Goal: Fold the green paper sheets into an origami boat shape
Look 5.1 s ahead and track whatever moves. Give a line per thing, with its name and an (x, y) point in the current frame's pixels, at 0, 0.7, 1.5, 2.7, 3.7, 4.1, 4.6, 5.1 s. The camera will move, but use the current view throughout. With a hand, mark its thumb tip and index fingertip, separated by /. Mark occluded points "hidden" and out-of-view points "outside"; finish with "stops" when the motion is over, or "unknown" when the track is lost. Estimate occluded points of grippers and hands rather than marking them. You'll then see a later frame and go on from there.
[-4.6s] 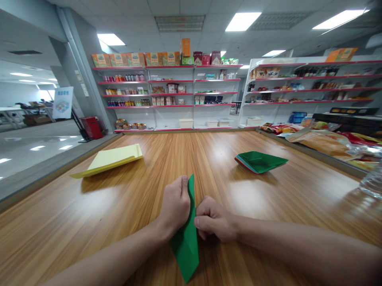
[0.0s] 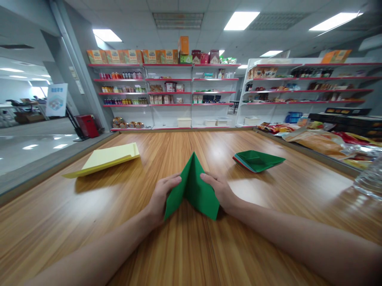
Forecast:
folded green paper sheet: (193, 184) (187, 158) (193, 170) (192, 170) (193, 172) (192, 174) (191, 173) (194, 170)
left hand: (181, 177)/(188, 177) (169, 167)/(173, 177) (193, 184)/(194, 182) (195, 184)/(194, 179) (193, 179)/(190, 172) (189, 176)/(186, 169) (191, 177)/(186, 170) (194, 179)/(192, 174)
right hand: (201, 174)/(195, 180) (208, 169)/(203, 173) (198, 181)/(200, 187) (199, 178)/(203, 186) (200, 175)/(200, 174) (199, 176)/(200, 166) (197, 178)/(199, 165) (198, 176)/(199, 175)

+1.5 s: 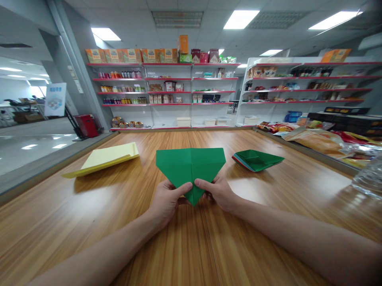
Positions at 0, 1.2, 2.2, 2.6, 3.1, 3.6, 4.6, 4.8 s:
folded green paper sheet: (192, 169) (191, 170) (192, 172) (191, 174) (190, 173) (193, 169) (198, 188) (198, 189)
left hand: (192, 184)/(193, 182) (194, 183)/(194, 179) (192, 179)/(189, 172) (188, 176)/(185, 169) (190, 177)/(185, 170) (193, 178)/(192, 174) (187, 178)/(190, 176) (187, 179)/(188, 178)
right hand: (197, 181)/(200, 187) (198, 177)/(202, 186) (199, 175)/(199, 173) (198, 175)/(199, 166) (196, 178)/(198, 164) (197, 176)/(199, 174) (198, 178)/(193, 175) (198, 179)/(194, 174)

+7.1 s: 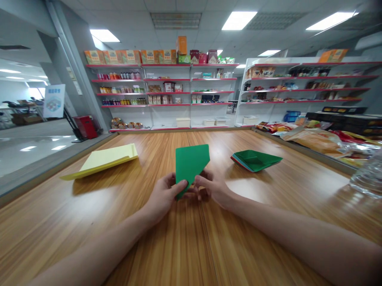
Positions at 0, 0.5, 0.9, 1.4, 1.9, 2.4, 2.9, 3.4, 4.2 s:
folded green paper sheet: (190, 164) (192, 166) (195, 167) (189, 175) (192, 175) (192, 175) (190, 164) (195, 179) (184, 215)
left hand: (188, 181)/(189, 176) (196, 190)/(197, 198) (195, 191)/(199, 199) (180, 170)/(184, 190) (179, 170)/(179, 191) (178, 170)/(182, 188) (186, 177)/(189, 177) (181, 184)/(185, 175) (182, 188)/(182, 180)
right hand: (197, 176)/(194, 176) (199, 174)/(200, 179) (200, 170)/(201, 181) (187, 188)/(187, 198) (190, 183)/(187, 193) (187, 191)/(188, 199) (196, 176)/(194, 182) (207, 173)/(199, 179) (212, 189)/(198, 198)

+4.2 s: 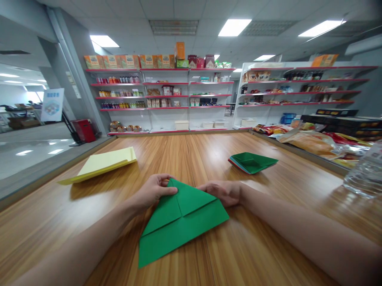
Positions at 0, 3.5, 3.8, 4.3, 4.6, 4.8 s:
folded green paper sheet: (181, 218) (196, 203) (193, 203) stops
right hand: (208, 192)/(196, 201) (196, 197)/(194, 191) stops

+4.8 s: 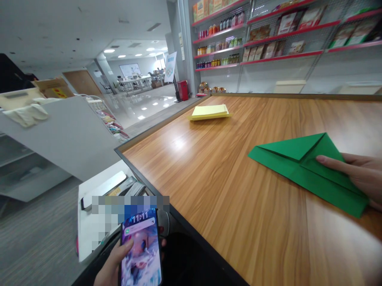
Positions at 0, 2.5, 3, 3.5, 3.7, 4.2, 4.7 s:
folded green paper sheet: (307, 167) hidden (308, 163) (307, 165) (314, 167) (306, 173) (325, 135)
black smartphone: (141, 247) (106, 209) hidden hidden hidden hidden hidden
left hand: (144, 237)/(153, 228) (80, 190)/(117, 181) unknown

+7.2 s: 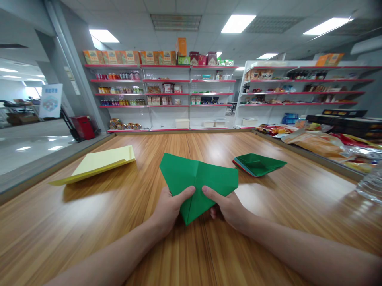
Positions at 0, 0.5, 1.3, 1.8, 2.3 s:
folded green paper sheet: (195, 182) (196, 184) (199, 187) stops
left hand: (193, 187)/(193, 183) (194, 190)/(193, 181) (197, 195)/(198, 187) (198, 199)/(200, 182) (198, 198)/(203, 195)
right hand: (204, 188)/(207, 197) (202, 192)/(204, 204) (204, 192)/(198, 184) (204, 194)/(196, 185) (203, 194)/(202, 196)

